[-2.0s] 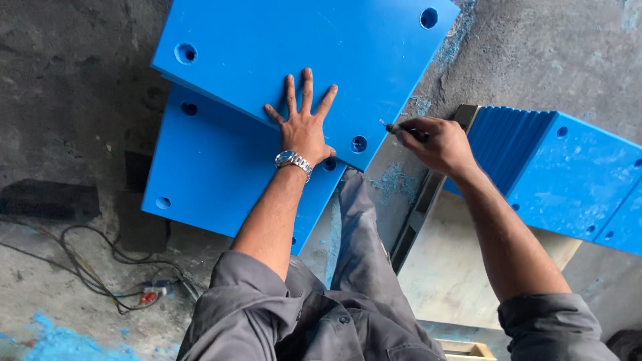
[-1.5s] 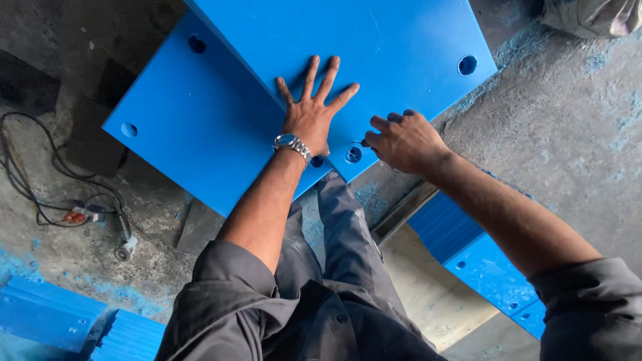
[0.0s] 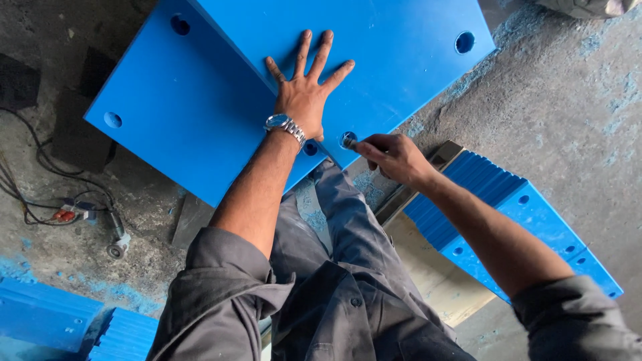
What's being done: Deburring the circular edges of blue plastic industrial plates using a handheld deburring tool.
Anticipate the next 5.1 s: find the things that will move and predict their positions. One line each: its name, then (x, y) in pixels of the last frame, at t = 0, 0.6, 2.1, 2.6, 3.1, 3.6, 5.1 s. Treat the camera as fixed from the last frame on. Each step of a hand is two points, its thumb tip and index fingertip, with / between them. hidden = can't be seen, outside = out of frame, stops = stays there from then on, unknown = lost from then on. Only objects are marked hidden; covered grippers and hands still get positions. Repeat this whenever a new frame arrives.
handheld deburring tool: (363, 147) (476, 74) (494, 67) (526, 43) outside outside outside
left hand: (319, 141)/(353, 64) (374, 95)/(367, 54) (382, 85)/(374, 44) (386, 80)/(377, 40) (375, 83)/(355, 46) (371, 89)/(353, 51) (379, 77)/(363, 38)
right hand: (360, 148)/(359, 153) (474, 82)/(484, 71) (492, 68)/(500, 79) (545, 28)/(514, 39) outside outside outside

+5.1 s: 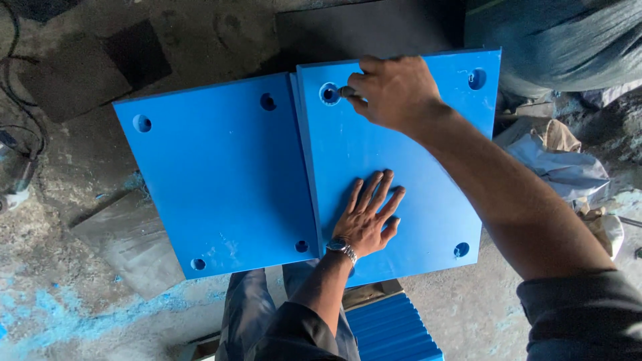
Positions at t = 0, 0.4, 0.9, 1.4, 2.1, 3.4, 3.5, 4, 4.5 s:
handheld deburring tool: (348, 92) (361, 80) (340, 95) (360, 97) (411, 278) (402, 283) (404, 294) (333, 358) outside
blue plastic plate with four holes: (401, 170) (401, 170) (401, 170) (401, 170) (410, 163) (406, 181) (406, 191) (338, 274) (320, 350)
right hand: (351, 101)/(362, 83) (369, 85)/(390, 77) (345, 101)/(369, 103) (356, 101)/(386, 109) (401, 267)/(393, 279) (389, 272)/(380, 275) (393, 284)/(383, 288) (330, 350)/(320, 344) outside

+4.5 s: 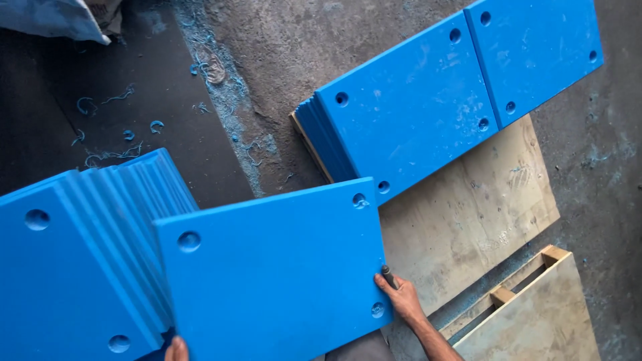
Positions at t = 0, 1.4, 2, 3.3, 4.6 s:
handheld deburring tool: (389, 278) (130, 190) outside (60, 266) (56, 280)
blue plastic plate with four holes: (279, 276) (319, 101) stops
left hand: (181, 344)/(184, 339) (13, 266)/outside outside outside outside
right hand: (378, 277)/(377, 280) (127, 198)/(124, 182) outside/(4, 99) (59, 273)/(61, 259) (50, 287)/(69, 272)

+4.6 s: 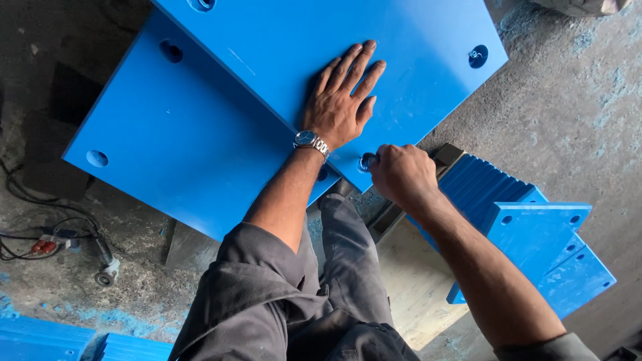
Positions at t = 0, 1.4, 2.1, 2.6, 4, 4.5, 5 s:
handheld deburring tool: (374, 160) outside outside outside (219, 14) (243, 24) (204, 11)
left hand: (372, 97)/(382, 62) (357, 105)/(341, 66) (359, 104)/(344, 65) (361, 98)/(346, 60) (368, 104)/(355, 63) (368, 100)/(356, 58) (364, 95)/(350, 52)
right hand: (370, 161)/(384, 168) outside outside outside (240, 2)/outside (253, 34)/(276, 14) (214, 2)/outside

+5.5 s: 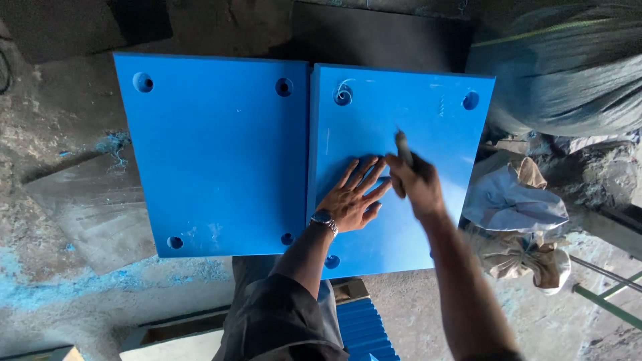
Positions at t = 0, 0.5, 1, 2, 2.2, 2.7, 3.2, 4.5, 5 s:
handheld deburring tool: (403, 149) (374, 271) (353, 271) outside outside outside (406, 295) (455, 211) (456, 233)
blue plastic plate with four holes: (396, 170) (386, 157) (393, 169) outside outside outside outside stops
left hand: (379, 208)/(392, 181) (329, 80)/(319, 43) (338, 86)/(332, 64) (329, 292)/(317, 280) (366, 334)/(350, 315) outside/(365, 358) (398, 222)/(414, 205) (410, 197)/(429, 175) (413, 199)/(430, 177)
right hand: (391, 157)/(392, 169) (361, 265)/(354, 273) (347, 260)/(345, 270) outside outside outside (405, 293)/(410, 286) (456, 209)/(455, 227) (458, 228)/(450, 239)

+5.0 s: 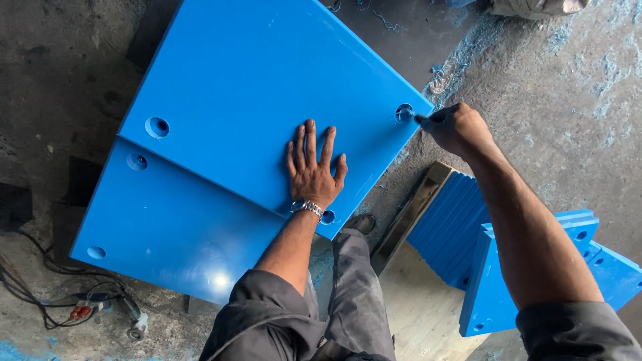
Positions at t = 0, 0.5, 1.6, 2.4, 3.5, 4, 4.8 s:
handheld deburring tool: (426, 121) (426, 104) (413, 135) (349, 200) (358, 209) (347, 217) (349, 207)
left hand: (342, 155)/(332, 127) (342, 151)/(332, 122) (339, 150)/(330, 121) (317, 155)/(313, 130) (312, 156)/(307, 136) (311, 161)/(303, 134) (300, 155)/(292, 124)
right hand: (421, 118)/(431, 128) (421, 109)/(438, 118) (414, 126)/(401, 138) (351, 209)/(354, 198) (358, 217)/(359, 209) (344, 221)/(348, 214) (354, 200)/(339, 202)

